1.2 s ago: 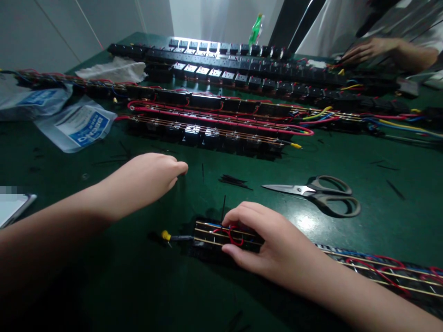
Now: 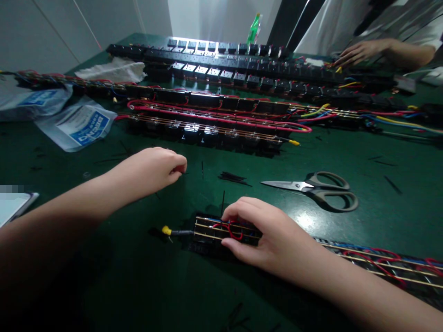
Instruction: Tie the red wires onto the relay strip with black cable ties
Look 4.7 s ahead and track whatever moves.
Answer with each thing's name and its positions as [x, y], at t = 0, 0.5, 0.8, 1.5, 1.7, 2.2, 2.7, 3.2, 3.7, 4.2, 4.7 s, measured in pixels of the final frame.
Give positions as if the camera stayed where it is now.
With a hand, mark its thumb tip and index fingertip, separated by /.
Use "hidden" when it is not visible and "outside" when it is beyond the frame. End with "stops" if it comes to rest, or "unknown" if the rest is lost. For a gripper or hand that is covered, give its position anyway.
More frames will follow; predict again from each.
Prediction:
left hand: [180, 171]/[182, 173] [184, 170]/[185, 171] [153, 171]/[160, 168] [166, 158]/[168, 156] [169, 156]/[169, 157] [206, 203]/[209, 204] [218, 215]/[223, 217] [221, 218]/[222, 221] [218, 218]/[221, 221] [220, 215]/[220, 218] [219, 220]/[220, 223]
right hand: [230, 239]/[225, 226] [228, 232]/[223, 226] [228, 231]/[224, 226] [228, 231]/[223, 226] [229, 230]/[223, 226] [230, 210]/[224, 205] [233, 221]/[226, 224] [240, 222]/[231, 231] [235, 221]/[231, 228] [230, 219]/[227, 223] [233, 220]/[229, 227]

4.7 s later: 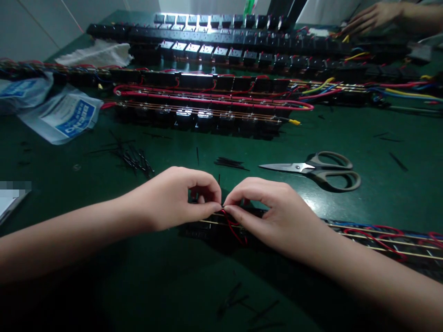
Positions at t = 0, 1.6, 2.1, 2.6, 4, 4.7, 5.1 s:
black relay strip with brass rails and red wires: [341, 231] [341, 231] [341, 231] [341, 231] [285, 232] [281, 233] [300, 247]
black cable tie: hidden hidden hidden [181, 143] [237, 183] [237, 185] [246, 202]
left hand: [216, 204]/[217, 208] [150, 169]/[155, 168] [162, 157]/[162, 160] [184, 150]/[186, 146] [223, 203]/[223, 199] [213, 207]/[230, 212] [215, 205]/[229, 207]
right hand: [230, 204]/[226, 211] [233, 189]/[252, 206] [239, 182]/[248, 201] [243, 188]/[257, 203] [237, 176]/[246, 174] [237, 179]/[246, 176] [245, 204]/[257, 197]

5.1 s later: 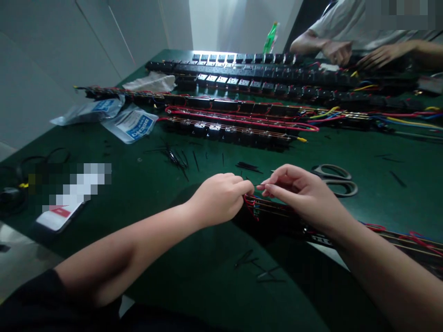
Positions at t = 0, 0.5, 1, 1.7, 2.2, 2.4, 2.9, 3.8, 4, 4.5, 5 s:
black relay strip with brass rails and red wires: [298, 223] [381, 249] [380, 240] [358, 225] [356, 226] [349, 227] stops
black cable tie: [262, 187] [270, 202] [274, 206] [283, 209] [281, 209] [280, 212] [277, 214] [271, 200] [268, 204] stops
left hand: [239, 191]/[248, 195] [250, 207]/[247, 202] [247, 204]/[249, 201] [248, 212]/[248, 205] [245, 213]/[247, 203] [244, 223]/[253, 220] [247, 239]/[250, 222] [255, 246]/[247, 222] [256, 244]/[247, 227] [245, 232]/[248, 226] [249, 228]/[248, 229]
right hand: [261, 187]/[269, 186] [273, 203]/[277, 203] [279, 206]/[277, 209] [286, 207]/[282, 209] [289, 212]/[287, 212] [286, 216]/[285, 213] [285, 218]/[282, 220] [286, 204]/[283, 205] [285, 210]/[284, 211] [284, 207]/[283, 207] [280, 208]/[283, 208]

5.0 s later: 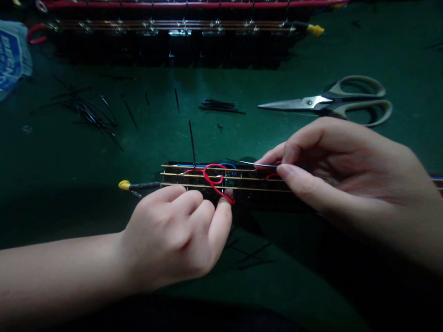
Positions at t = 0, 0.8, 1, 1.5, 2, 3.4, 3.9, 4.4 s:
black cable tie: [256, 164] [254, 165] [254, 166] [253, 167] [253, 168] [255, 173] [256, 170] [263, 176]
left hand: [223, 207]/[223, 206] [222, 208]/[229, 200] [224, 210]/[228, 200] [222, 208]/[228, 200] [223, 213]/[231, 202] [218, 181]/[217, 163] [216, 183]/[221, 170] [216, 182]/[221, 169]
right hand: [276, 168]/[280, 168] [274, 171]/[277, 169] [274, 172]/[280, 172] [271, 174]/[276, 173] [270, 174]/[274, 174] [272, 183]/[262, 179] [277, 174]/[273, 176] [282, 178]/[289, 183]

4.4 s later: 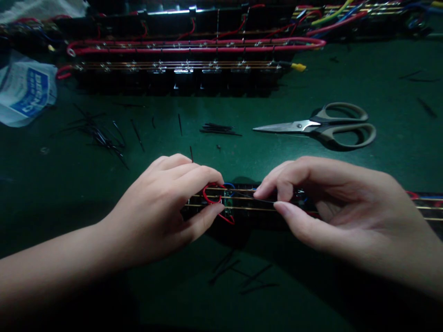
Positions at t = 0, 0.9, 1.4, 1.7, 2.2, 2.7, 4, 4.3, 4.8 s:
black cable tie: [256, 198] [255, 206] [238, 209] [237, 209] [233, 205] [231, 188] stops
left hand: [214, 202]/[219, 189] [217, 203]/[220, 190] [214, 201]/[220, 191] [217, 199]/[224, 190] [218, 197]/[231, 187] [220, 181]/[230, 178] [210, 185]/[224, 184] [216, 183]/[223, 187] [214, 183]/[225, 190]
right hand: [272, 200]/[279, 206] [273, 209]/[283, 214] [258, 211]/[252, 217] [251, 211]/[250, 222] [246, 200]/[237, 209] [248, 192]/[238, 202] [247, 193]/[236, 198] [253, 202]/[237, 200] [259, 206]/[232, 196]

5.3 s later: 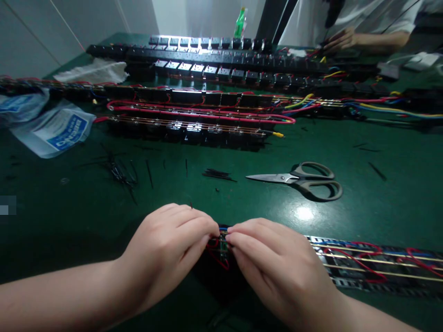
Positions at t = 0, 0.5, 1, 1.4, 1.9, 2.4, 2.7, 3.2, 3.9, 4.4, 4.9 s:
left hand: [209, 229]/[217, 235] [209, 227]/[216, 233] [207, 223]/[216, 230] [207, 222]/[216, 226] [218, 220]/[226, 225] [215, 225]/[228, 230] [216, 227]/[229, 231] stops

